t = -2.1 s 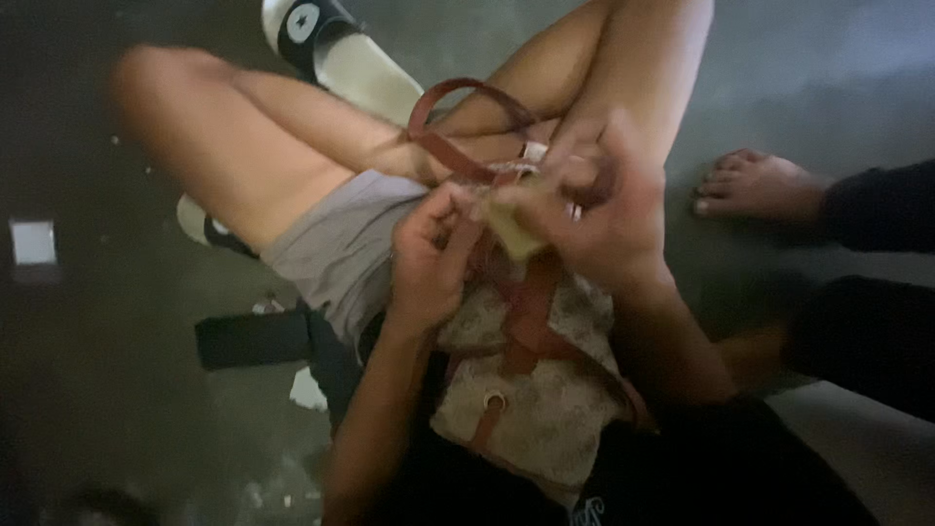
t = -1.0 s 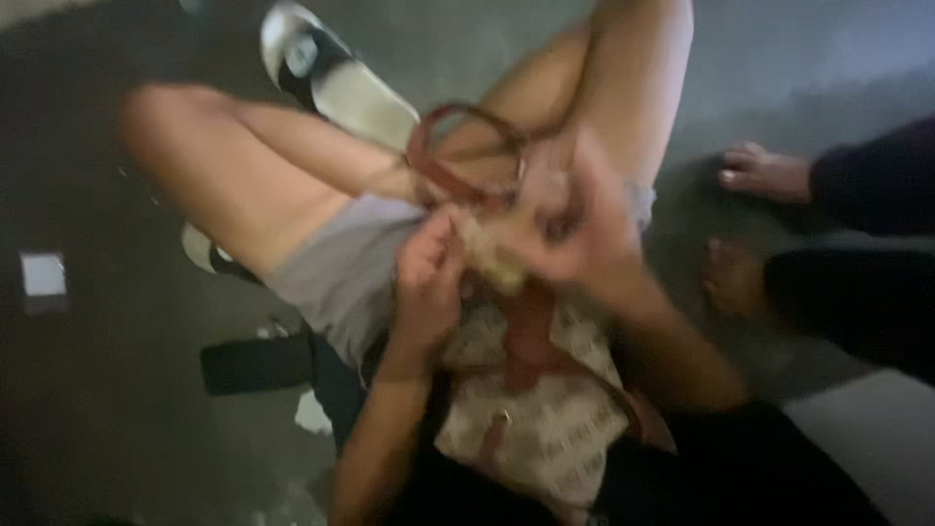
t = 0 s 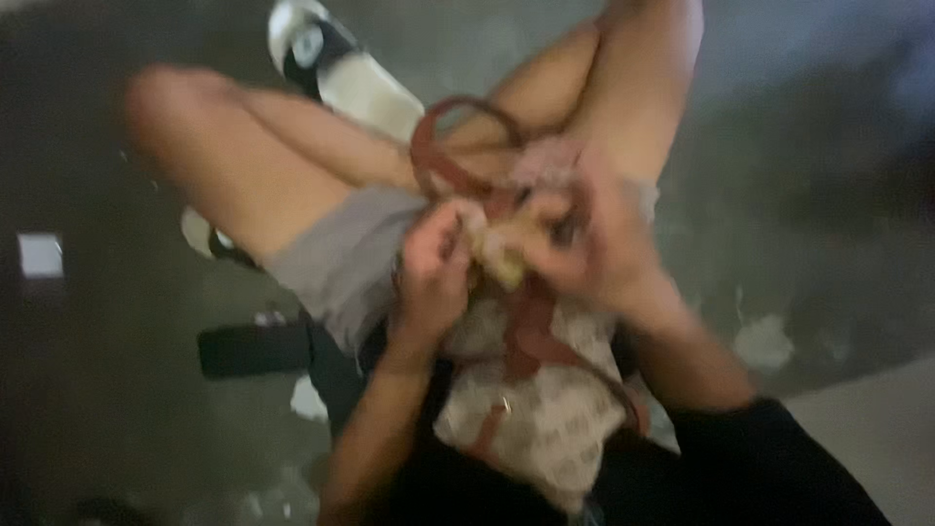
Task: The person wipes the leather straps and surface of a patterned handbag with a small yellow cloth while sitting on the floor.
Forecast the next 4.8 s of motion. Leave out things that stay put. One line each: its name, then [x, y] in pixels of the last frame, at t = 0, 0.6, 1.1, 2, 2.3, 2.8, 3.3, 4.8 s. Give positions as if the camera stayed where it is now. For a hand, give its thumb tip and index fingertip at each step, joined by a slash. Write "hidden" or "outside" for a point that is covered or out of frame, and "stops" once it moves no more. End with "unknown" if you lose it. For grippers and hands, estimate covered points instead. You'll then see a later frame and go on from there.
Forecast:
small yellow cloth: [501, 253] [516, 263] [524, 204] [535, 206] [520, 249] [543, 242] [532, 277] [510, 277]
left hand: [474, 223]/[483, 246] [474, 228]/[479, 255] [477, 205]/[491, 233] [484, 224]/[503, 234] [467, 228]/[504, 224] [499, 236]/[485, 266] [491, 243]/[482, 277] [482, 230]/[476, 258]
right hand: [492, 241]/[527, 168] [492, 266]/[539, 187] [531, 188]/[594, 149] [525, 205]/[572, 145] [517, 247]/[573, 191] [521, 228]/[572, 173] [516, 275]/[573, 210] [485, 285]/[526, 227]

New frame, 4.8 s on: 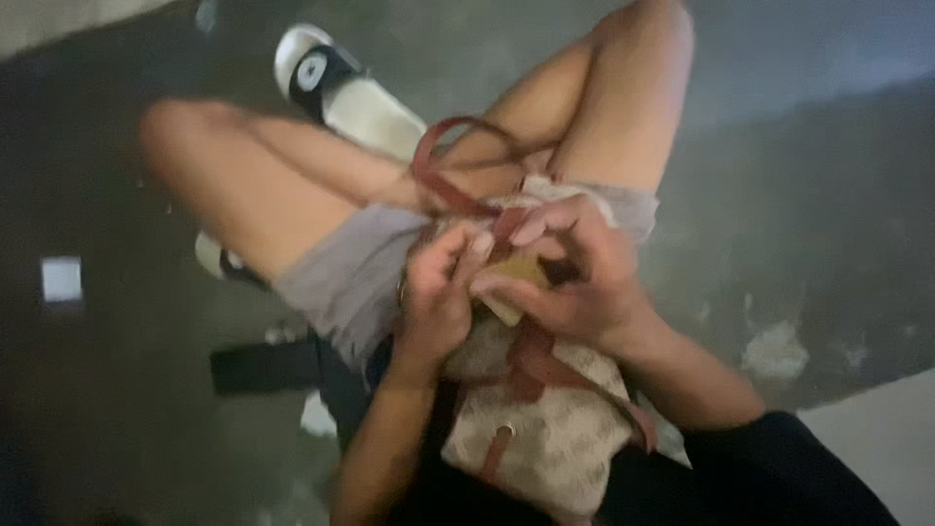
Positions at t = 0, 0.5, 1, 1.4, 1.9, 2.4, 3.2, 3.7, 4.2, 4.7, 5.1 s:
small yellow cloth: [511, 286] [530, 235] [515, 276] [509, 279] [531, 223] [514, 277] [529, 274] [520, 260] [562, 185] [646, 201] [580, 255]
patterned handbag with leather straps: [529, 358] [527, 345] [526, 352] [526, 350] [524, 340] [529, 352] [534, 357] [535, 341] [539, 351] [540, 339] [541, 334]
left hand: [484, 241]/[479, 268] [483, 235]/[473, 266] [482, 232]/[491, 259] [486, 234]/[482, 264] [480, 228]/[485, 261] [487, 235]/[487, 269] [479, 253]/[489, 261] [472, 238]/[485, 253] [481, 247]/[485, 274] [485, 236]/[511, 251] [490, 231]/[503, 255]
right hand: [488, 295]/[527, 238] [499, 222]/[546, 160] [501, 273]/[557, 243] [484, 277]/[546, 248] [502, 211]/[577, 176] [500, 274]/[533, 236] [527, 212]/[562, 190] [528, 243]/[564, 216] [536, 177]/[590, 152] [638, 201]/[660, 170] [584, 252]/[596, 235]

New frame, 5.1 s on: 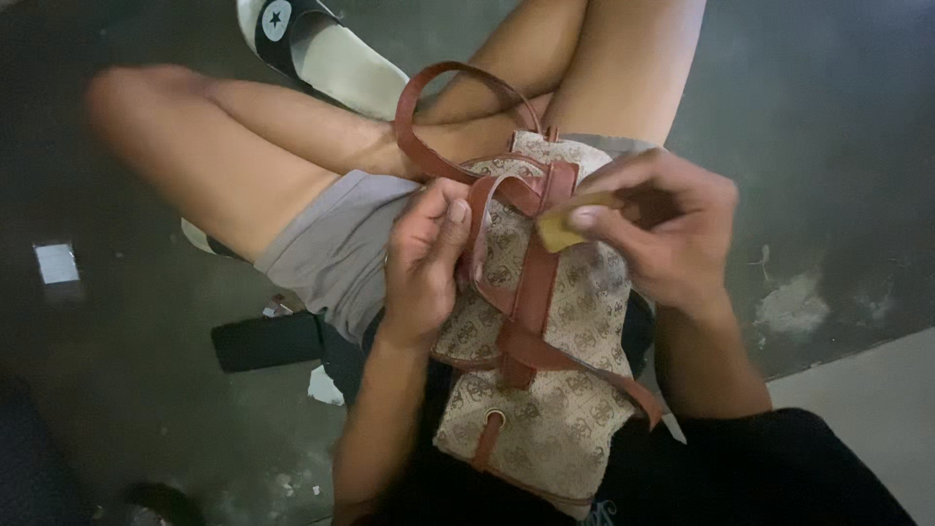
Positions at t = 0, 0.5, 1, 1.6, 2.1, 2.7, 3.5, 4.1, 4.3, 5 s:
small yellow cloth: [570, 222] [494, 209] [481, 233] [472, 230] [473, 213] [605, 104] [525, 277] [520, 217] [511, 217] [484, 239]
left hand: [462, 201]/[482, 226] [464, 202]/[483, 226] [463, 194]/[481, 215] [464, 203]/[478, 211] [460, 199]/[471, 211] [464, 194]/[473, 201] [486, 259]/[491, 198] [477, 247]/[486, 192] [482, 241]/[490, 189] [471, 242]/[486, 194]
right hand: [573, 218]/[587, 197] [499, 190]/[522, 177] [494, 202]/[501, 208] [501, 210]/[520, 219] [493, 191]/[521, 204] [611, 99]/[644, 100] [516, 259]/[530, 244] [535, 195]/[556, 171] [522, 205]/[552, 182] [500, 237]/[528, 219]

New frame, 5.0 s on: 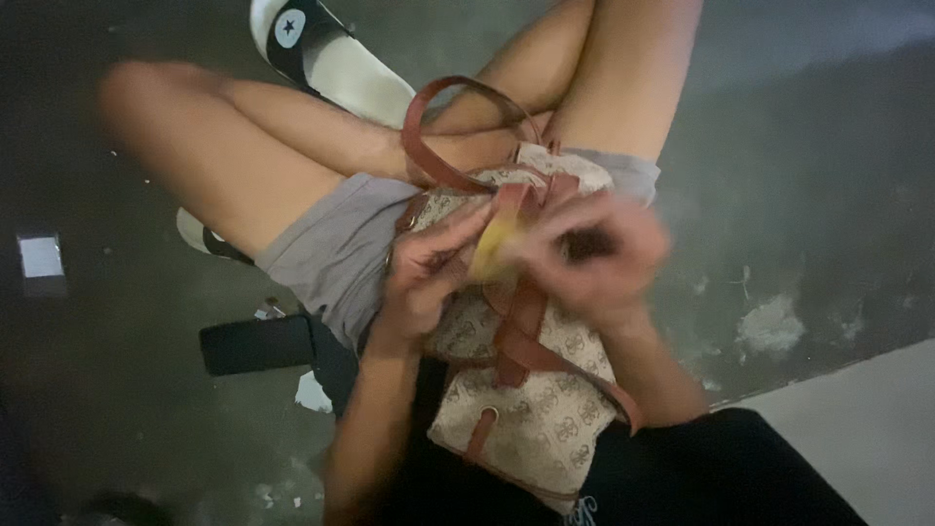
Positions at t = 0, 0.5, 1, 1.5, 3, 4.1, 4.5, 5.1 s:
small yellow cloth: [495, 248] [503, 224] [485, 289] [587, 178] [509, 235] [607, 162] [517, 237] [512, 234]
left hand: [479, 251]/[495, 206] [473, 246]/[482, 204] [479, 260]/[494, 215] [478, 251]/[491, 208] [469, 257]/[482, 222] [470, 251]/[486, 219] [474, 250]/[487, 213] [466, 248]/[479, 211]
right hand: [511, 246]/[538, 231] [509, 213]/[535, 203] [528, 201]/[550, 188] [611, 159]/[633, 157] [524, 220]/[551, 221] [630, 145]/[659, 165] [524, 223]/[551, 220] [523, 220]/[548, 220]

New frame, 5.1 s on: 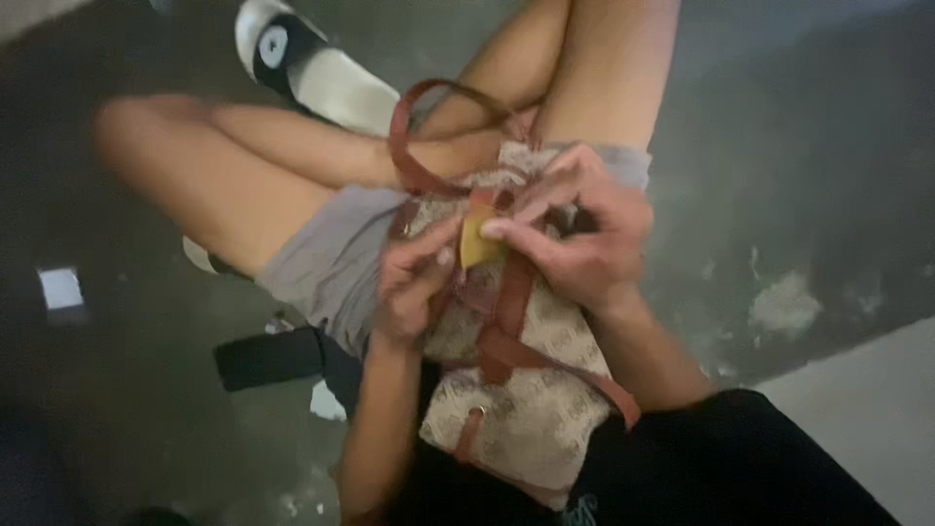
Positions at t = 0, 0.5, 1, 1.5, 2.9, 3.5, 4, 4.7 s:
small yellow cloth: [479, 237] [460, 285] [542, 171] [531, 177] [523, 190] [483, 215] [477, 246] [474, 273]
left hand: [449, 251]/[460, 213] [457, 261]/[471, 226] [475, 292]/[434, 226] [449, 276]/[455, 244] [455, 289]/[462, 254] [454, 292]/[459, 256] [458, 294]/[452, 296] [466, 299]/[471, 277]
right hand: [488, 222]/[514, 220] [461, 266]/[498, 265] [558, 159]/[594, 177] [551, 158]/[588, 178] [541, 162]/[560, 155] [490, 186]/[513, 194] [499, 205]/[528, 226] [472, 238]/[487, 242]

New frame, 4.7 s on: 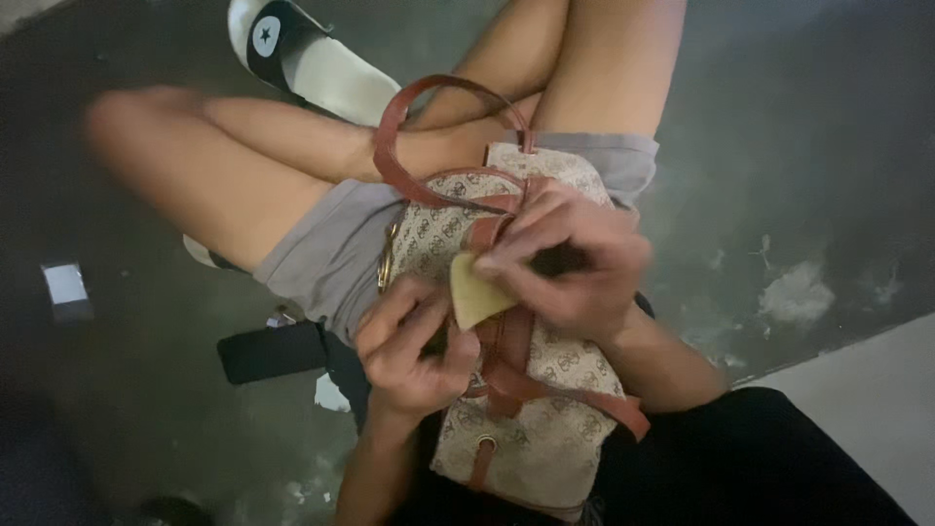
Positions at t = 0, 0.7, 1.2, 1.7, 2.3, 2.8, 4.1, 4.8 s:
small yellow cloth: [476, 291] [628, 165] [681, 167] [676, 171] [656, 179] [590, 263] [460, 337] [448, 272]
patterned handbag with leather straps: [511, 330] [504, 326] [510, 321] [510, 321] [499, 323] [498, 324] [486, 338] [480, 331]
left hand: [469, 317]/[474, 292] [456, 308]/[447, 264] [384, 259]/[387, 220] [426, 307]/[411, 278] [433, 296]/[438, 279] [457, 313]/[440, 271] [458, 269]/[449, 302] [445, 267]/[474, 247]
right hand: [474, 254]/[490, 258] [653, 135]/[665, 143] [709, 145]/[715, 154] [704, 153]/[713, 161] [681, 156]/[689, 162] [589, 277]/[593, 251] [456, 332]/[467, 317] [447, 258]/[464, 249]

